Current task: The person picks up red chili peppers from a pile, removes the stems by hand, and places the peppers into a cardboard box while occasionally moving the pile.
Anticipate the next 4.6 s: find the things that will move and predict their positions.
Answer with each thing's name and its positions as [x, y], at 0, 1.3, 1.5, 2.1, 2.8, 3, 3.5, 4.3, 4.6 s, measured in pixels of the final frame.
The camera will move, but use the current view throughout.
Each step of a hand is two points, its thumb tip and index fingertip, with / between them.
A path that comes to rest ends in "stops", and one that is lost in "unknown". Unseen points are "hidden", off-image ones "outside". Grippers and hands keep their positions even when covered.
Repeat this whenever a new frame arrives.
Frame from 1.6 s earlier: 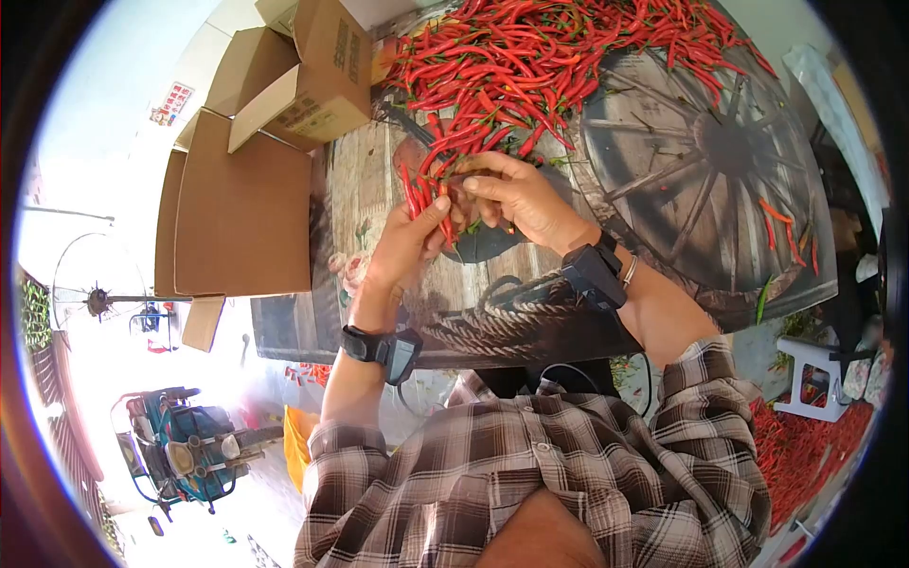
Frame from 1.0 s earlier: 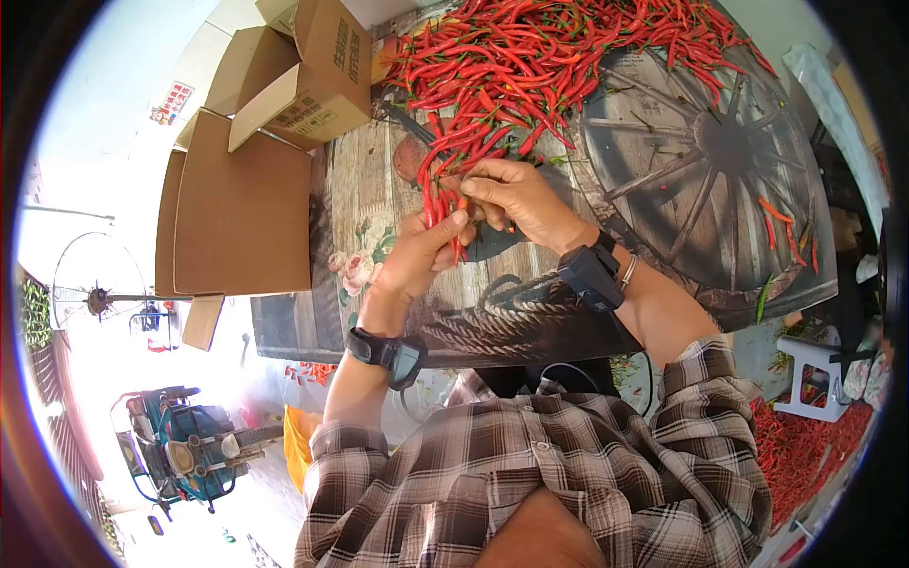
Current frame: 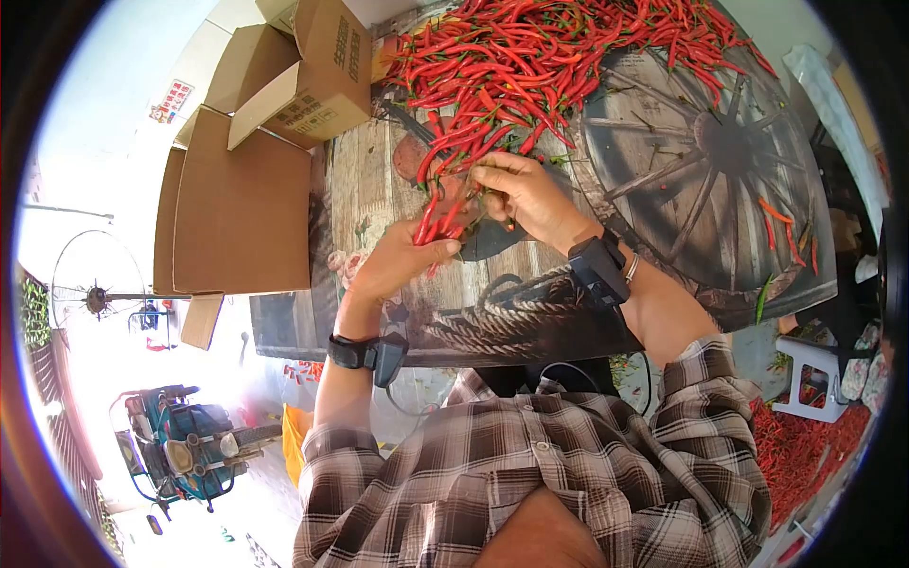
bunch of red chili peppers: [435, 227] [556, 99] [409, 142] [433, 170] [407, 179] [436, 186] [445, 213] [396, 190] [390, 188]
small red-orange chili pepper: [454, 233] [703, 218] stops
red chili pepper: hidden hidden hidden hidden [444, 172] [472, 195] [475, 212] [443, 190] [449, 182]
left hand: [458, 243]/[456, 239] [602, 115]/[593, 118] [438, 134]/[447, 141] [457, 177]/[454, 172] [434, 181]/[423, 184] [463, 192]/[452, 193] [483, 223]/[479, 216] [424, 174]/[433, 168] [416, 171]/[420, 170]
right hand: [475, 176]/[469, 186] [466, 183]/[460, 198] [467, 183]/[459, 207] [492, 151]/[478, 171] [482, 154]/[472, 166] [486, 154]/[475, 167] [477, 174]/[482, 186] [466, 198]/[468, 210] [469, 184]/[467, 203]

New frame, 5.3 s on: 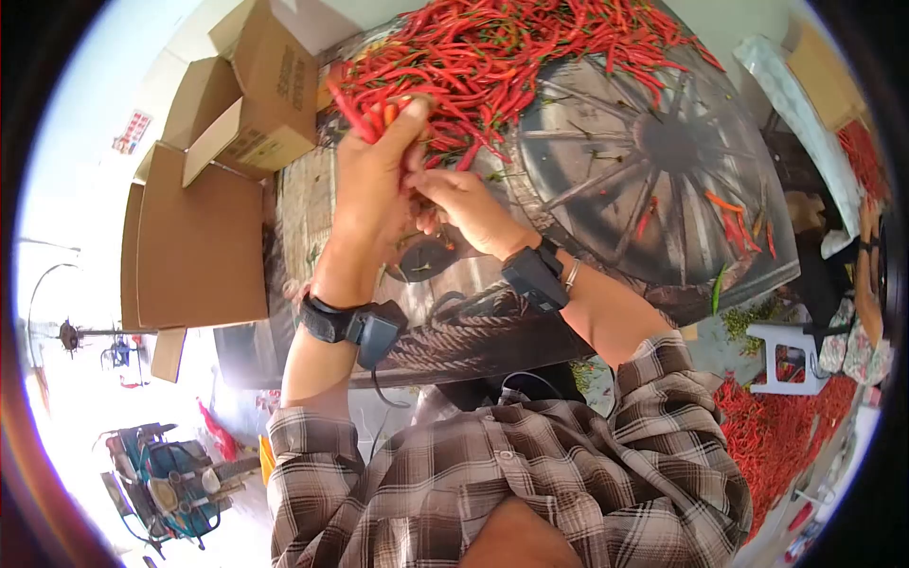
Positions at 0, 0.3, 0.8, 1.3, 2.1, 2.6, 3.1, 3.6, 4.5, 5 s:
bunch of red chili peppers: [372, 122] [335, 170] [383, 159] [392, 217] [344, 187] [355, 197] [369, 206] [363, 203] [166, 114] hidden
red chili pepper: hidden hidden [425, 155] [388, 210] hidden hidden hidden hidden hidden hidden
red chili pepper: hidden hidden hidden [361, 188] [369, 181] [381, 226] [384, 236] [381, 232] hidden hidden
left hand: [419, 107]/[426, 107] [368, 166]/[366, 174] [427, 169]/[419, 156] [413, 222]/[408, 213] [361, 193]/[353, 190] [379, 189]/[380, 200] [390, 200]/[395, 209] [379, 193]/[390, 203] [176, 81]/[187, 90] [234, 91]/[221, 83]
right hand: [421, 175]/[411, 203] [402, 213]/[389, 235] [453, 146]/[431, 168] [415, 186]/[410, 197] [432, 163]/[433, 191] [406, 209]/[406, 220] [407, 230]/[420, 233] [409, 224]/[417, 233] [404, 218]/[416, 233] [405, 217]/[417, 231]

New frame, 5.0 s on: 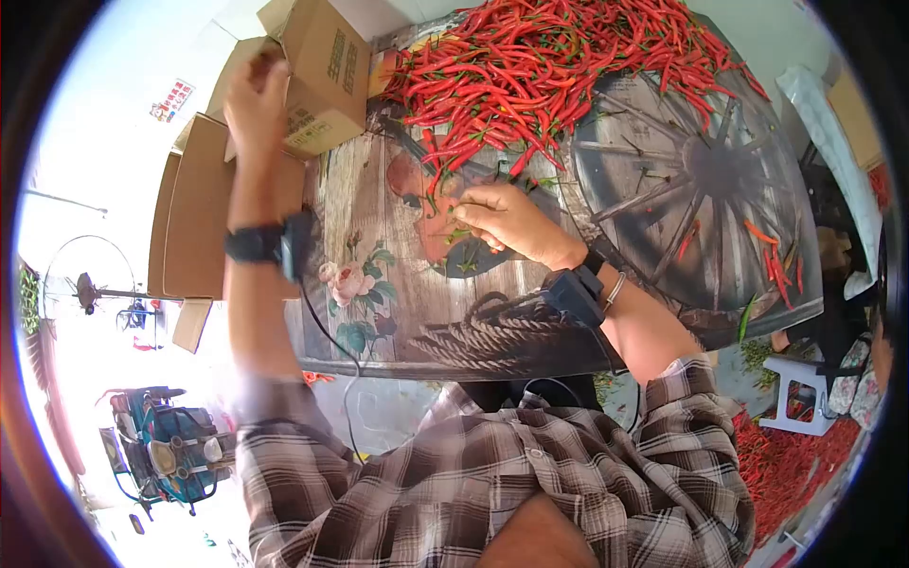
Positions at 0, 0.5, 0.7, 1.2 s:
red chili pepper: [436, 179] [438, 185] [433, 178] [465, 197]
left hand: [290, 67]/[277, 59] [436, 194]/[426, 190] [436, 196]/[434, 197] [460, 208]/[454, 198]
right hand: [459, 213]/[468, 228] [456, 217]/[450, 219] [460, 203]/[457, 215] [455, 224]/[456, 227]

